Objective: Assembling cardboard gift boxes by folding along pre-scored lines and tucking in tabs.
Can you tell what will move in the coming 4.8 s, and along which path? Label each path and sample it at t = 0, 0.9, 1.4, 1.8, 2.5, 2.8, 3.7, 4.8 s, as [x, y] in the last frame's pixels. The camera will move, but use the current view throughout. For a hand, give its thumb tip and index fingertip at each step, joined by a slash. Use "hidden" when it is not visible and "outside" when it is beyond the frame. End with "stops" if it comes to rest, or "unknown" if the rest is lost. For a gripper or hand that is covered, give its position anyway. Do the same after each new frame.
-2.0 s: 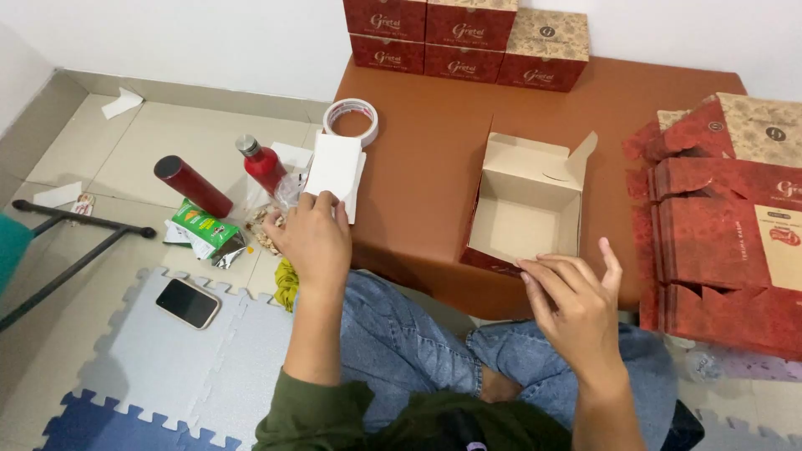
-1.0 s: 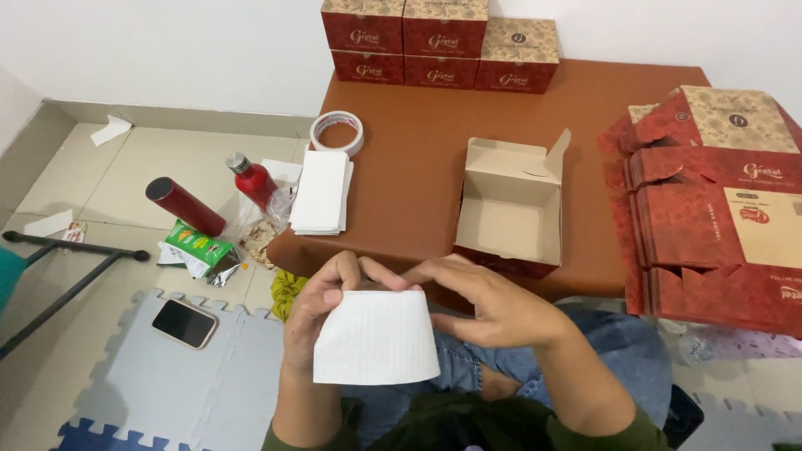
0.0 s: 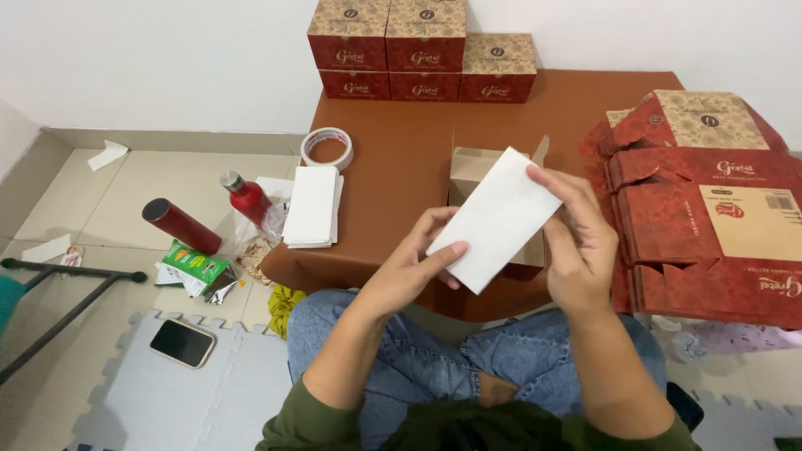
assembled red and tan gift box: [482, 207] [482, 207] [482, 207] [503, 222] [501, 231] [497, 229] [497, 231] [499, 221]
left hand: [460, 243]/[464, 211] [457, 200]/[464, 207] [472, 207]/[475, 207] [476, 179]/[474, 163] [438, 214]/[443, 178] [440, 229]/[440, 180] [452, 259]/[451, 235] [449, 257]/[451, 252]
right hand: [544, 210]/[528, 171] [523, 229]/[522, 233] [518, 225]/[519, 225] [565, 150]/[577, 124] [557, 223]/[566, 176] [554, 232]/[554, 197] [547, 263]/[545, 249] [546, 267]/[541, 260]

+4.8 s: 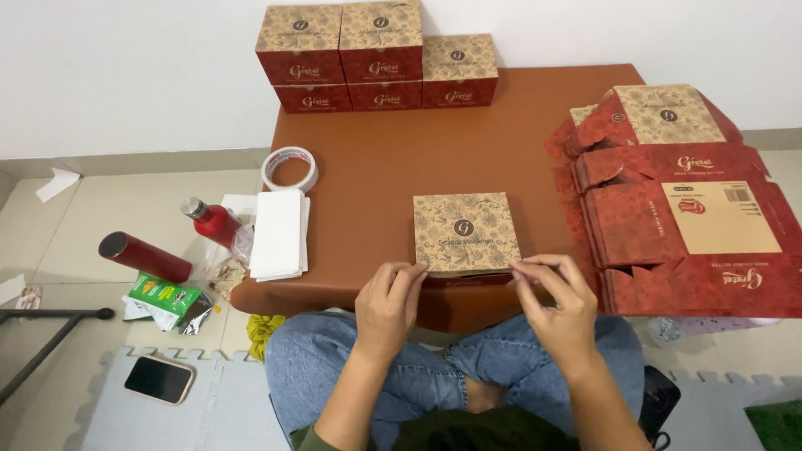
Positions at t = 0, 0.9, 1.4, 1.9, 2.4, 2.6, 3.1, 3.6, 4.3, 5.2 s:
assembled red and tan gift box: [465, 238] [485, 124] [462, 50] [457, 44] stops
flat red and tan box blank: [699, 188] [699, 188] [699, 188] [699, 188] [699, 188] [699, 188] [699, 188] [677, 180] [747, 184] [448, 221]
left hand: [422, 270]/[423, 266] [433, 163]/[444, 143] [437, 101]/[418, 61] [445, 121]/[434, 75] [443, 125]/[447, 100] [470, 136]/[479, 120] [633, 301]/[647, 259] [636, 302]/[654, 249] [688, 300]/[712, 228] [402, 343]/[435, 284]
right hand: [517, 272]/[511, 266] [529, 168]/[532, 150] [488, 106]/[509, 69] [471, 123]/[496, 70] [484, 130]/[497, 93] [487, 180]/[506, 142] [717, 289]/[736, 262] [677, 304]/[705, 270] outside [509, 303]/[576, 257]

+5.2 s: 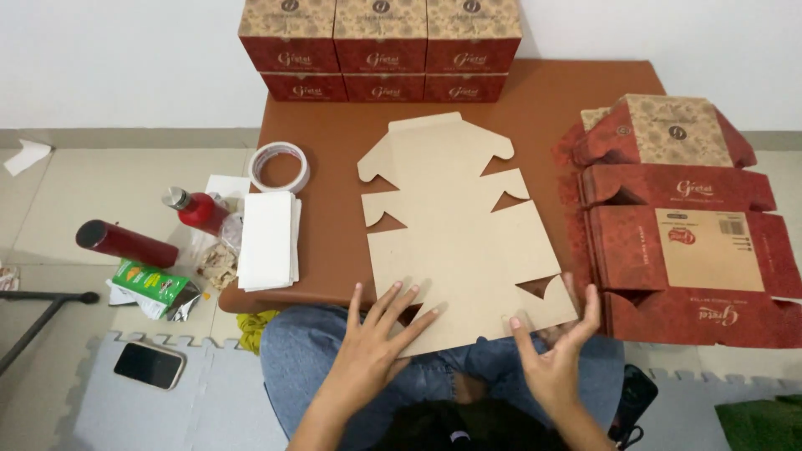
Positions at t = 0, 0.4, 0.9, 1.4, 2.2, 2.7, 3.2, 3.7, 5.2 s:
flat red and tan box blank: [454, 232] [456, 219] [456, 209] [457, 209] [458, 210] [453, 210] [454, 232] [459, 251] [460, 250]
left hand: [402, 362]/[439, 307] [410, 296]/[410, 293] [405, 259]/[415, 227] [390, 256]/[407, 240] [385, 256]/[399, 238] [413, 334]/[410, 260] [399, 318]/[409, 266] [394, 256]/[380, 251] [383, 250]/[373, 230]
right hand: [514, 327]/[589, 286] [523, 297]/[523, 297] [484, 263]/[494, 234] [427, 297]/[437, 253] [397, 289]/[407, 245] [489, 322]/[508, 262] [511, 321]/[507, 270] [524, 261]/[561, 228] [402, 272]/[409, 232]

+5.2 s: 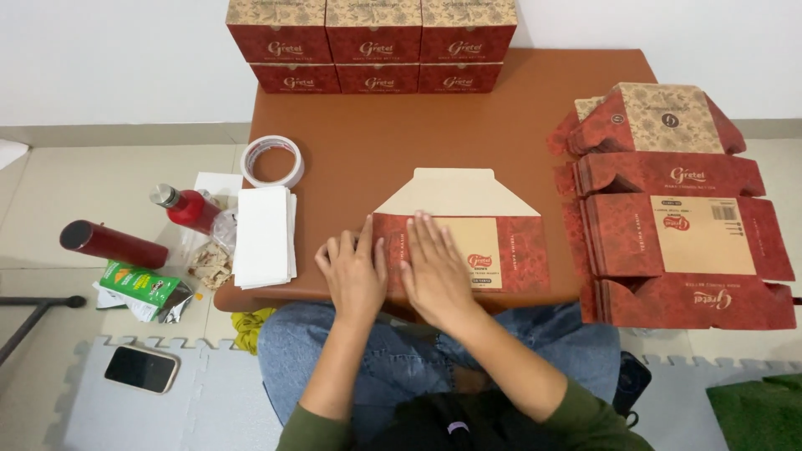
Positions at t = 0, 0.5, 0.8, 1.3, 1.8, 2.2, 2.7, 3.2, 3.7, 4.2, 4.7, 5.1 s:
flat red and tan box blank: [460, 239] [455, 236] [455, 239] [456, 230] [450, 235] [454, 238] [452, 235] [452, 229] [468, 233] [424, 236] stops
left hand: [382, 241]/[371, 221] [382, 241]/[370, 230] [388, 191]/[387, 178] [443, 220]/[418, 177] [458, 247]/[447, 208] [457, 246]/[445, 207] [456, 247]/[445, 209] [468, 256]/[480, 239] [423, 258]/[419, 230] [387, 262]/[392, 225] [391, 263]/[415, 231] [390, 260]/[413, 226]
right hand: [402, 263]/[408, 222] [483, 251]/[484, 217] [500, 273]/[495, 251] [466, 287]/[512, 245] [468, 229]/[488, 193] [480, 255]/[500, 219] [484, 237]/[494, 206] [503, 235]/[511, 207] [565, 225]/[578, 215] [444, 282]/[437, 249] [426, 193]/[447, 156] [431, 249]/[447, 204]

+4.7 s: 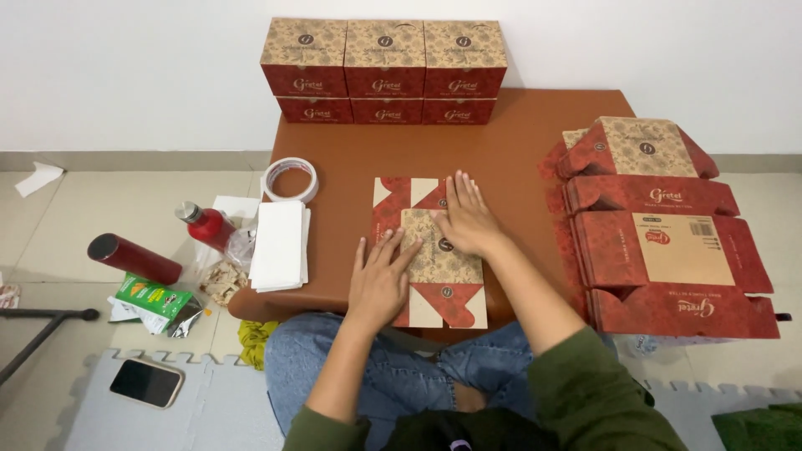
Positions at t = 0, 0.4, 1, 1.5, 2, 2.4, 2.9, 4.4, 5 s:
flat red and tan box blank: [429, 251] [424, 247] [426, 248] [423, 248] [439, 242] [440, 182] [445, 194] [455, 203] [443, 204]
left hand: [399, 271]/[421, 242] [398, 269]/[419, 238] [398, 268]/[420, 239] [390, 266]/[405, 228] [404, 285]/[411, 255] [432, 263]/[444, 227] [419, 238]/[419, 229] [470, 289]/[448, 246] [470, 288]/[462, 221]
right hand: [431, 210]/[450, 179] [435, 260]/[450, 221] [433, 201]/[450, 171] [419, 270]/[448, 225] [507, 223]/[517, 210] [487, 131]/[494, 123] [496, 241]/[483, 218] [500, 290]/[484, 270] [492, 288]/[481, 257]

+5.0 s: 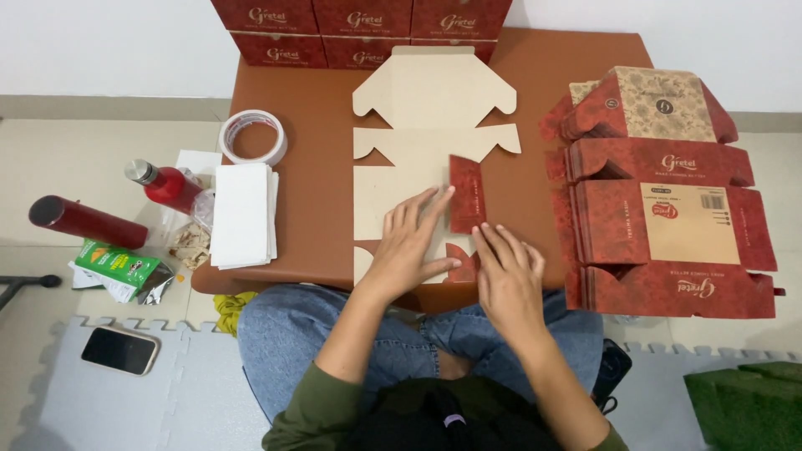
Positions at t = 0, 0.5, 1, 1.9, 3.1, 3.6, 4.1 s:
flat red and tan box blank: [430, 169] [429, 171] [429, 170] [423, 174] [419, 183] stops
left hand: [458, 266]/[451, 191] [455, 267]/[455, 213] [455, 267]/[455, 213] [455, 268]/[455, 220] [455, 280]/[455, 232] [455, 277]/[444, 229] [429, 308]/[425, 248]
right hand: [482, 265]/[472, 231] [477, 185]/[459, 166] [476, 184]/[469, 165] [469, 153]/[464, 130] [434, 143]/[454, 111] [455, 249]/[464, 203] [469, 297]/[471, 255]

